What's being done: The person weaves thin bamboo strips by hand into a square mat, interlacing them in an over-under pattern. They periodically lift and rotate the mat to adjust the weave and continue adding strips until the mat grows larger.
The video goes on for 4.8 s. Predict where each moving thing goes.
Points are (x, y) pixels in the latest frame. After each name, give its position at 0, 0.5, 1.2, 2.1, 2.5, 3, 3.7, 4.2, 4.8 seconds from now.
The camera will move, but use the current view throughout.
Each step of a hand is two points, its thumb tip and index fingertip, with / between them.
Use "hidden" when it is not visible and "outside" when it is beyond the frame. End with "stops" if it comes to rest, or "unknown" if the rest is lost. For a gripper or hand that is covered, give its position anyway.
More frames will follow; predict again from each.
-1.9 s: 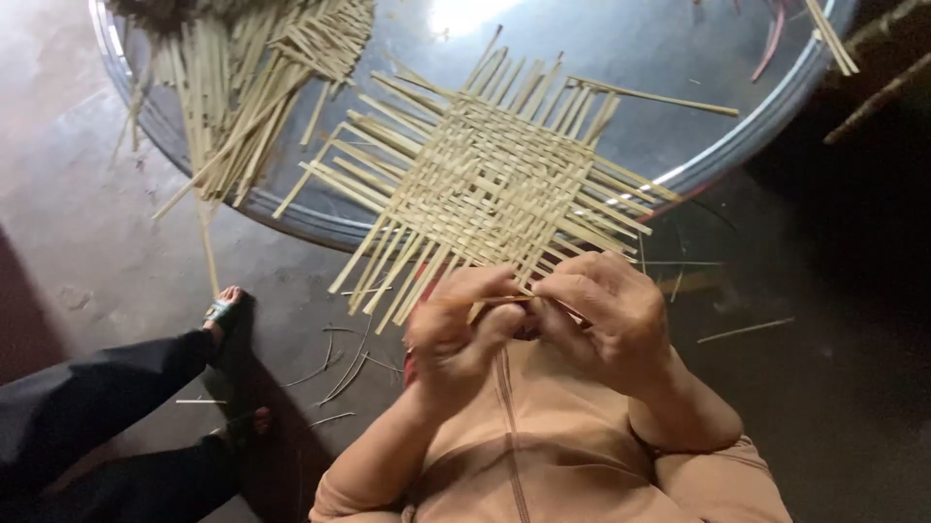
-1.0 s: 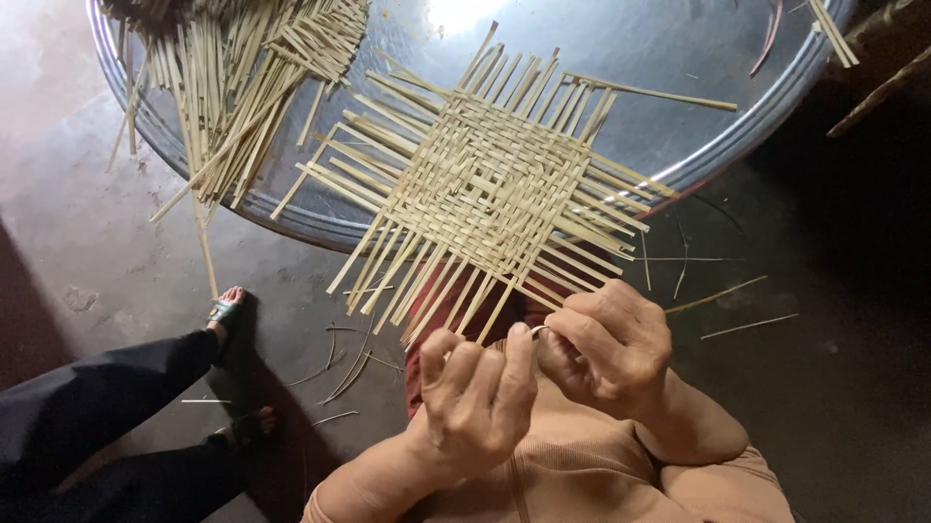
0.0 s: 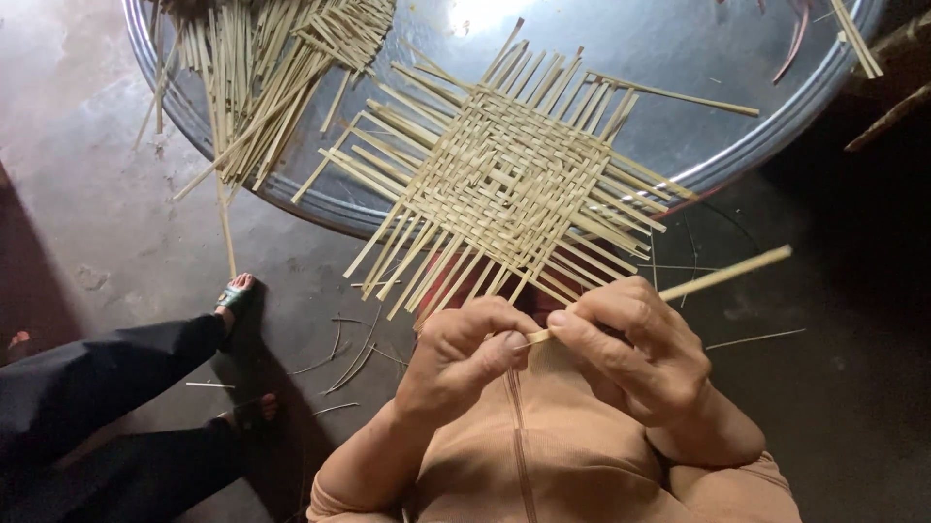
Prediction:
thin yellow bamboo strip: (662, 295) (650, 279) (530, 279) (566, 303) (565, 264) (526, 213) (539, 260) (547, 157) (566, 132)
left hand: (525, 343)/(539, 342) (519, 346)/(532, 344) (502, 345)/(508, 354) (534, 337)/(549, 347) (494, 319)/(503, 327) (390, 280)/(386, 297) (489, 286)/(455, 312) (518, 275)/(493, 290) (547, 228)/(502, 180)
right hand: (568, 328)/(540, 328) (548, 341)/(538, 321) (522, 349)/(511, 325) (614, 311)/(603, 305) (664, 218)/(638, 237) (637, 164)/(618, 187) (536, 280)/(537, 258) (539, 177)/(534, 170) (513, 164)/(540, 152)

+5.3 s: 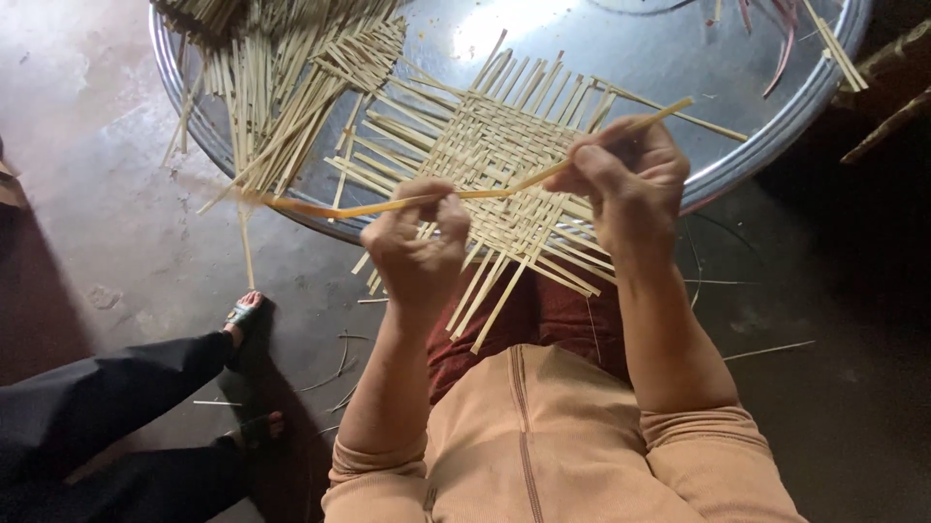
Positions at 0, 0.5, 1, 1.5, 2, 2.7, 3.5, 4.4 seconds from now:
thin yellow bamboo strip: (553, 171) (584, 145) (610, 158) (608, 176) (792, 149) (648, 112) (498, 101) (490, 99)
bamboo strip with brown patch: (342, 212) (375, 229) (340, 209) (340, 246) (254, 206) hidden hidden hidden
left hand: (451, 197)/(460, 193) (510, 189)/(511, 183) (446, 202)/(444, 201) (471, 201)/(476, 190) (420, 186)/(421, 168) (422, 10)/outside (520, 146)/(505, 121) (480, 94)/(468, 105)
right hand: (579, 148)/(592, 142) (525, 181)/(523, 171) (568, 168)/(563, 169) (540, 190)/(535, 186) (671, 169)/(659, 161) (656, 154)/(647, 130) (544, 113)/(513, 111) (500, 100)/(513, 112)

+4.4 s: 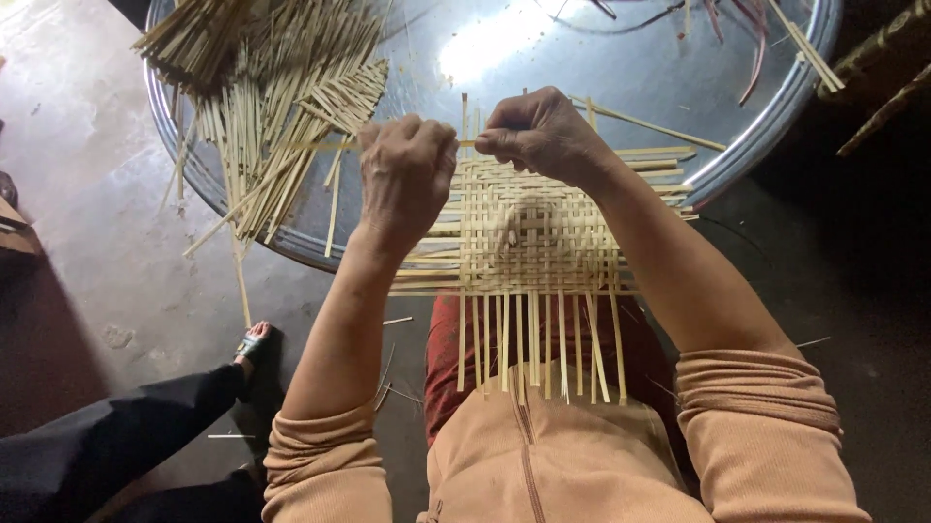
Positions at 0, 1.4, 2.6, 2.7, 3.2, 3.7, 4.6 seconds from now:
thin yellow bamboo strip: (465, 142) (487, 164) (491, 169) (491, 169) (510, 129) (491, 85) (507, 81)
left hand: (455, 139)/(445, 149) (467, 160)/(472, 166) (476, 178)/(479, 168) (473, 179)/(477, 169) (505, 143)/(513, 144) (457, 130)/(448, 131) (490, 118)/(491, 113)
right hand: (475, 143)/(490, 153) (533, 148)/(511, 132) (530, 171)/(521, 103) (525, 162)/(518, 113) (504, 148)/(502, 167) (494, 148)/(498, 158) (500, 148)/(504, 154)

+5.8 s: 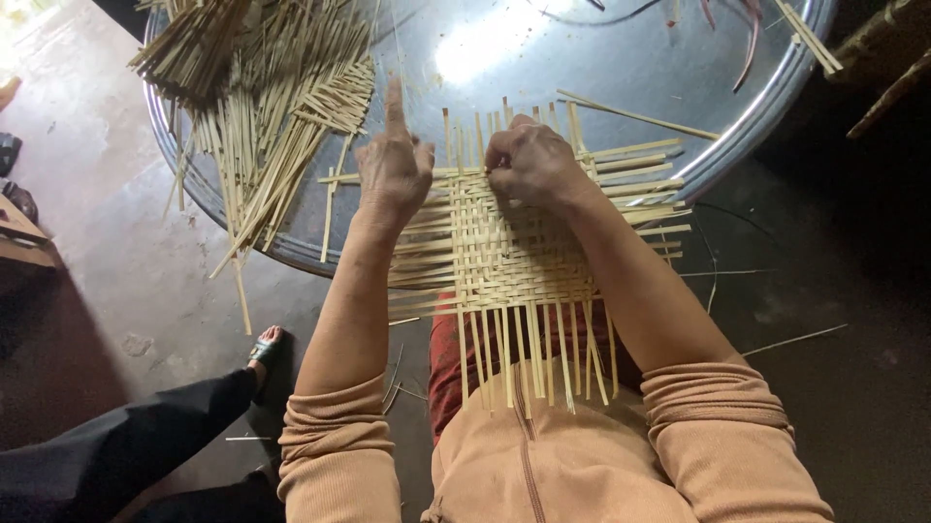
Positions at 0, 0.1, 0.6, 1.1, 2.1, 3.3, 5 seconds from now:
square woven bamboo mat: (521, 237) (522, 237) (520, 237) (518, 240) (521, 239) (521, 241) (582, 71)
left hand: (426, 148)/(389, 79) (431, 153)/(410, 101) (447, 167)/(444, 167) (438, 175)/(441, 170) (433, 182)/(424, 187) (463, 209)/(449, 182) (373, 23)/outside
right hand: (496, 171)/(488, 171) (499, 173)/(490, 172) (497, 173)/(490, 169) (489, 177)/(487, 173) (488, 178)/(488, 172) (488, 176)/(477, 184) (487, 209)/(578, 202)

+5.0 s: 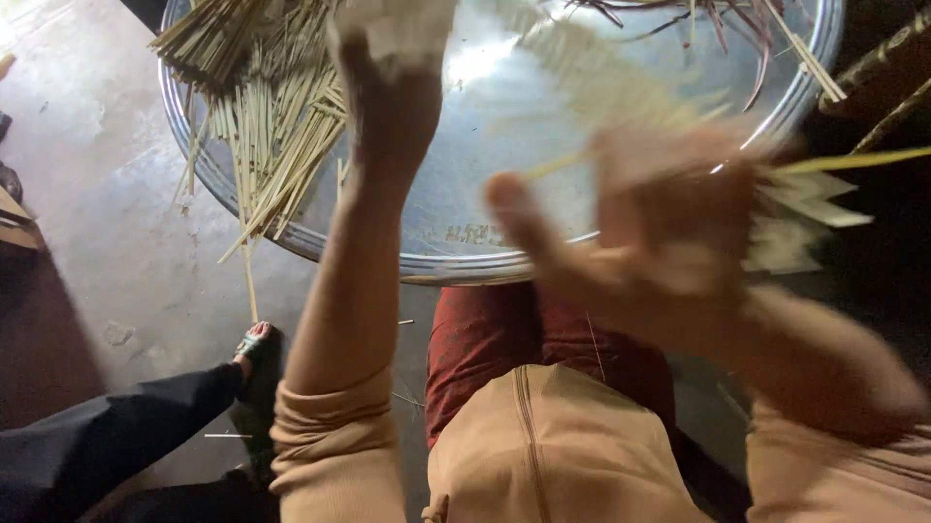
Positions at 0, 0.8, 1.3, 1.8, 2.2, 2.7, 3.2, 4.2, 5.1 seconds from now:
square woven bamboo mat: (611, 80) (503, 187) (513, 195) (514, 190) (507, 198) stops
thin yellow bamboo strip: hidden (390, 83) (390, 83) (400, 82) (409, 132) (437, 125) (437, 127) (406, 64) (388, 112)
left hand: (416, 20)/outside (353, 120)/(389, 116) (407, 164)/(422, 139) (422, 158)/(417, 155) (422, 161)/(421, 154) (418, 176)/(420, 159) (418, 176)/(428, 176) (412, 150)/(414, 152) (414, 151)/(410, 152)
right hand: (519, 203)/(605, 202) (505, 230)/(470, 173) (493, 255)/(470, 218) (478, 225)/(465, 200) (415, 138)/(421, 132) (436, 148)/(430, 137) (446, 150)/(437, 141) (419, 124)/(403, 109) (413, 106)/(401, 85)

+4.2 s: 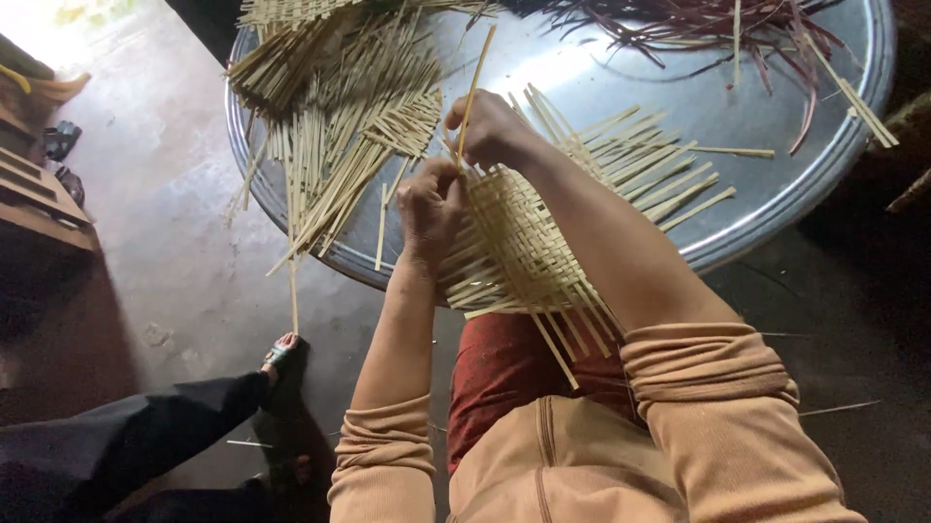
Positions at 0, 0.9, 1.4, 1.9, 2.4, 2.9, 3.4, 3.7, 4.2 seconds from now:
thin yellow bamboo strip: (470, 105) (450, 148) (472, 131) (471, 116) (503, 163) (413, 129) (408, 130) (466, 167) (495, 183)
left hand: (456, 177)/(458, 179) (457, 178)/(454, 179) (463, 198)/(458, 200) (469, 199)/(460, 208) (469, 196)/(470, 192) (463, 163)/(460, 185) (466, 163)/(460, 190) (480, 182)/(479, 185) (495, 201)/(481, 206)
right hand: (463, 153)/(449, 138) (459, 136)/(450, 116) (460, 162)/(454, 153) (491, 176)/(487, 190) (544, 132)/(528, 126) (471, 129)/(452, 134) (467, 139)/(460, 127) (469, 166)/(467, 168) (522, 170)/(509, 166)

